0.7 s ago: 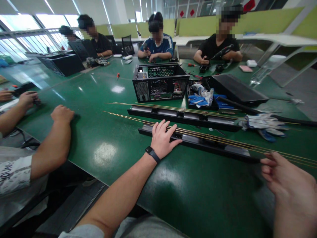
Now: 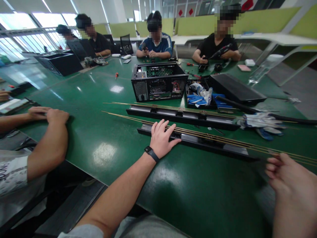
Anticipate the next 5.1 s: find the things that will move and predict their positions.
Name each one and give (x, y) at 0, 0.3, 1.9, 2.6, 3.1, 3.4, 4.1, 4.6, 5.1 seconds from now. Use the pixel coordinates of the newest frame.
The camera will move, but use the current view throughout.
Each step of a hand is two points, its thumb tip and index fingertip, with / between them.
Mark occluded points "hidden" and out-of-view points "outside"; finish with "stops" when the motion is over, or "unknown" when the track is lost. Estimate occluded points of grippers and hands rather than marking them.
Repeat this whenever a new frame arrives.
right hand: (273, 155)/(278, 157) (274, 155)/(279, 157) (256, 149)/(260, 153) (245, 146)/(248, 150) (247, 146)/(250, 151) (243, 144)/(243, 149) (246, 145)/(248, 150) (240, 141)/(241, 148) (235, 138)/(235, 147)

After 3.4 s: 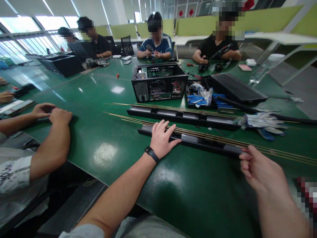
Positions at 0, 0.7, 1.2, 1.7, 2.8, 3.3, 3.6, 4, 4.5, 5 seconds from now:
right hand: (244, 144)/(244, 149) (247, 145)/(249, 150) (241, 142)/(242, 149) (236, 139)/(235, 148) (230, 141)/(230, 146) unknown

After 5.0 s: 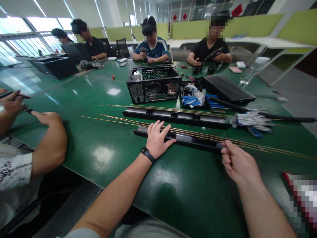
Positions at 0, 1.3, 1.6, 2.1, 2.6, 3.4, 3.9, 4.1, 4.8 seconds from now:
right hand: (222, 135)/(224, 144) (222, 135)/(223, 143) (223, 134)/(223, 143) (225, 138)/(226, 143) (228, 140)/(229, 143) (232, 142)/(234, 145) (248, 147)/(250, 148) (250, 146)/(249, 148) (247, 145)/(248, 148)

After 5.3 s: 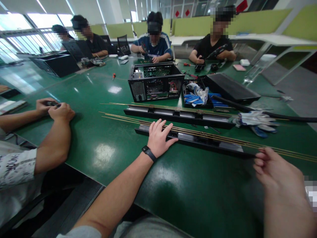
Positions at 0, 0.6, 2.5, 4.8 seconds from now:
right hand: (259, 148)/(261, 150) (258, 148)/(260, 149) (255, 148)/(257, 150) (265, 152)/(270, 153)

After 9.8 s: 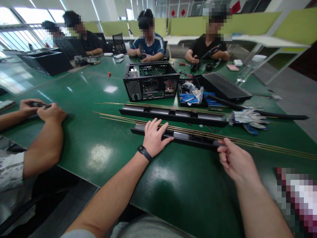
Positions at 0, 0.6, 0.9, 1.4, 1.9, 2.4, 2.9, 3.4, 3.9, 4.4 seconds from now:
left hand: (170, 136)/(168, 124) (170, 136)/(168, 124) (170, 137)/(168, 124) (168, 135)/(164, 123) (167, 135)/(162, 121) (168, 135)/(162, 122) (167, 135)/(161, 122) (167, 135)/(162, 121) stops
right hand: (222, 133)/(221, 141) (231, 136)/(229, 143) (238, 140)/(238, 144) (233, 141)/(233, 143) (238, 142)/(239, 144) (222, 137)/(222, 141) unknown

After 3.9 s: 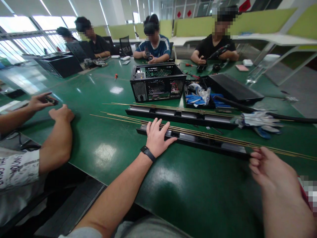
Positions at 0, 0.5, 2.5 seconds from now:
right hand: (256, 148)/(257, 150) (263, 150)/(264, 151) (247, 146)/(247, 148)

